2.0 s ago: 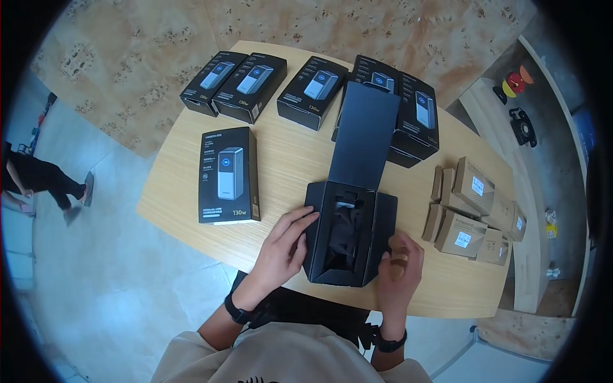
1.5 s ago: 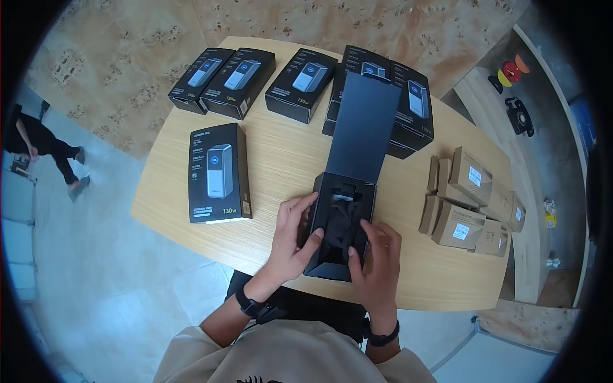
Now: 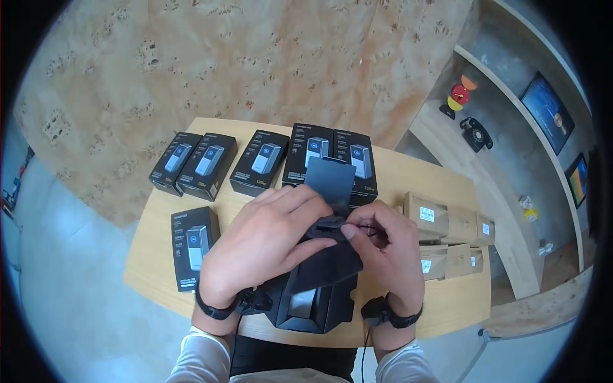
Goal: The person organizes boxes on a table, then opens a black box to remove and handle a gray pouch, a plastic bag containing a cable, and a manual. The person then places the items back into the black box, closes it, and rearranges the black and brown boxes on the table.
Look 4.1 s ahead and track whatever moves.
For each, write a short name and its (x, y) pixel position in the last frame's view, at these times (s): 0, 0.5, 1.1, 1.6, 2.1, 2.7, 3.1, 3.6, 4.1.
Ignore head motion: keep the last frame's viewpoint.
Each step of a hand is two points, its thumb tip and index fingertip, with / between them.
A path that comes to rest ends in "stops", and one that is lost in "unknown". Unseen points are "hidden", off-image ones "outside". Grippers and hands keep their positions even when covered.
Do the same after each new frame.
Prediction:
gray drawstring pouch: (326, 257) (317, 249) (340, 230) (329, 240) (343, 234) (343, 251) (323, 234) (323, 236) (347, 245)
left hand: (325, 243)/(324, 214) (331, 232)/(319, 210) (321, 213)/(318, 185) (332, 215)/(321, 226) (322, 240)/(322, 230) (322, 266)/(308, 256) (300, 242)/(278, 235) (289, 233)/(275, 223) (346, 237)/(349, 183)
right hand: (347, 228)/(354, 221) (380, 214)/(378, 206) (377, 220)/(383, 215) (340, 248)/(352, 241) (349, 237)/(361, 244) (358, 267)/(374, 264) (362, 253)/(377, 255) (360, 254)/(372, 258) (375, 245)/(384, 247)

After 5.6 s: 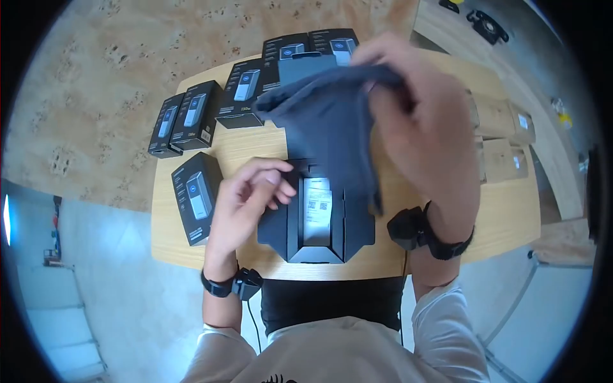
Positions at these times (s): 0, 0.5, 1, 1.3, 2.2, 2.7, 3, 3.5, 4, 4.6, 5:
gray drawstring pouch: (328, 120) (375, 87) (370, 88) (373, 89) (300, 181) (317, 206) (312, 214) (307, 217) (324, 206) (323, 198) (322, 200)
plastic bag with cable: (317, 209) (323, 202) (324, 209) (325, 219) (349, 209) hidden hidden hidden hidden hidden hidden
left hand: (285, 179)/(287, 168) (319, 224)/(320, 185) (319, 226)/(320, 195) (317, 236)/(319, 209) (296, 207)/(265, 161) (304, 200)/(281, 160) (284, 205)/(266, 167) (292, 223)/(282, 193) (331, 235)/(318, 209) (339, 247)/(333, 208) (353, 256)/(332, 210)
right hand: (378, 90)/(362, 69) (437, 73)/(421, 47) (407, 55)/(388, 34) (403, 72)/(384, 51) (351, 142)/(330, 129) (344, 161)/(340, 148) (326, 179)/(326, 171) (317, 200)/(327, 187) (337, 165)/(349, 145) stops

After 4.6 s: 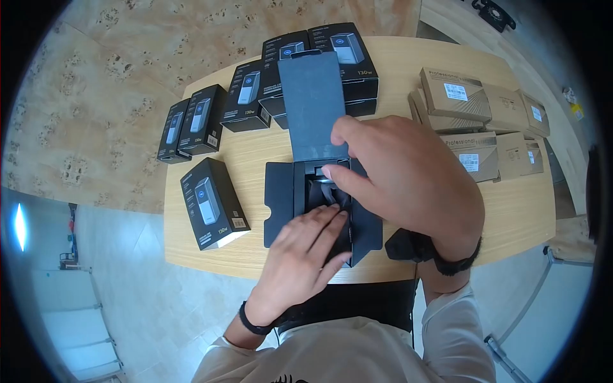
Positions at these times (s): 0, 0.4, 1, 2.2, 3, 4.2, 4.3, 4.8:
gray drawstring pouch: (329, 203) (328, 204) (327, 203) (329, 208) (319, 210) hidden hidden hidden
left hand: (345, 253)/(338, 213) (361, 261)/(338, 214) (360, 256)/(332, 220) (361, 271)/(339, 244) (304, 263)/(263, 222) (343, 268)/(339, 238) (343, 268)/(341, 238) (338, 271)/(336, 248)
right hand: (341, 169)/(353, 148) (341, 169)/(352, 147) (343, 170)/(353, 146) (346, 167)/(355, 144) (389, 224)/(397, 197) (353, 163)/(354, 131) (362, 164)/(358, 141) (344, 252)/(342, 210)

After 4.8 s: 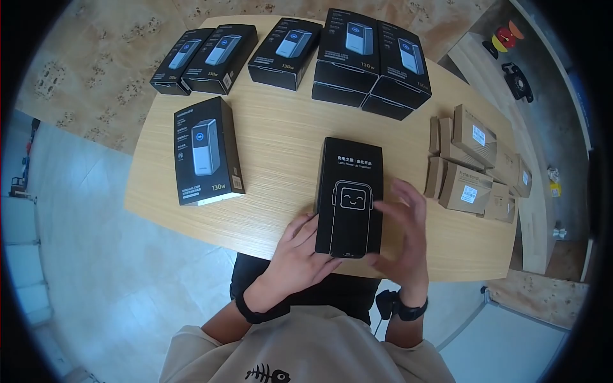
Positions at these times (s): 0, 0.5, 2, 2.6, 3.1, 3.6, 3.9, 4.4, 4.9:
black inner box with robot drawing: (351, 198) (352, 190) (354, 209) (343, 226) (338, 235) (342, 232) (345, 231) (349, 229) (351, 227)
black 130W printed box sleeve: (207, 150) (207, 150) (207, 150) (207, 150) (236, 192) (256, 191) (258, 182) (261, 172) (275, 177)
left hand: (337, 260)/(345, 236) (326, 252)/(317, 204) (313, 213)/(300, 180) (185, 131)/(176, 102) (195, 167)/(195, 156) (196, 179)/(199, 175) (198, 165)/(201, 163) (204, 147)/(208, 147) (222, 147)/(228, 148)
right hand: (365, 244)/(379, 202) (366, 245)/(372, 217) (352, 211)/(366, 179) (339, 225)/(338, 217) (333, 235)/(331, 231) unknown

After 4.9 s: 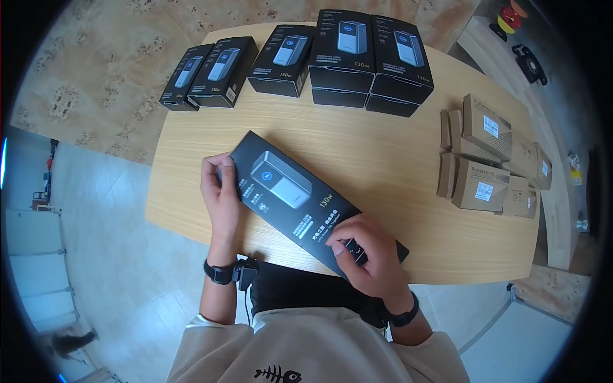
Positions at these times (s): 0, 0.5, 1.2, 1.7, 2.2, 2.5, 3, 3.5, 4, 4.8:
black inner box with robot drawing: (349, 235) (376, 274) (380, 274) hidden hidden hidden hidden hidden hidden hidden
black 130W printed box sleeve: (283, 185) (332, 221) (340, 229) (340, 228) (289, 220) (216, 191) (171, 151) (169, 140) (165, 145) (165, 145)
left hand: (228, 160)/(234, 160) (284, 195)/(283, 188) (302, 211)/(291, 198) (303, 210)/(298, 187) (260, 232)/(256, 212) (251, 239)/(233, 205) (179, 174)/(164, 149) (174, 151)/(157, 131) (206, 172)/(190, 150) (260, 212)/(254, 197)
right hand: (336, 246)/(334, 243) (407, 248)/(417, 232) (405, 264)/(419, 253) (411, 248)/(401, 228) (350, 257)/(352, 225) (309, 263)/(302, 252) (303, 270)/(297, 269) (304, 270)/(299, 269) (303, 272)/(299, 268) (343, 119)/(359, 60)

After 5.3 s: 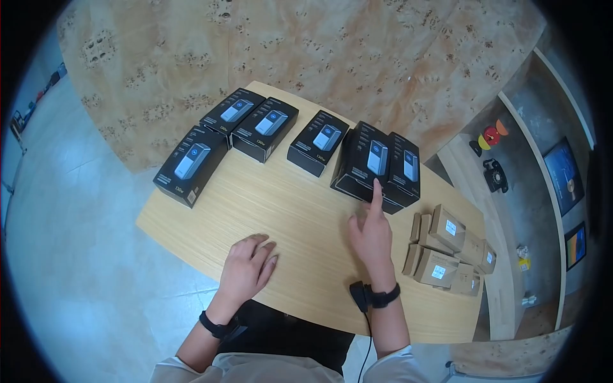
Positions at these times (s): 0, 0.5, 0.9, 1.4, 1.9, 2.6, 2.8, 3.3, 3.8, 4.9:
black 130W printed box sleeve: (368, 158) (367, 163) (364, 170) (296, 264) (298, 260) stops
black inner box with robot drawing: hidden hidden hidden hidden hidden (336, 295) (336, 296) (338, 298) (339, 302) (349, 316)
left hand: (275, 260)/(273, 245) (273, 257)/(273, 244) (273, 257)/(271, 244) (271, 254)/(261, 230) (271, 248)/(261, 232) (274, 243)/(263, 232) (269, 239)/(261, 232) (269, 238)/(263, 235) unknown
right hand: (355, 216)/(380, 181) (392, 192)/(379, 201) (382, 205)/(371, 209) (343, 279)/(341, 272) (316, 308)/(348, 258) (312, 308)/(347, 263) (312, 308)/(348, 264) (311, 312)/(350, 268) (310, 314)/(351, 272) (345, 344)/(384, 307)

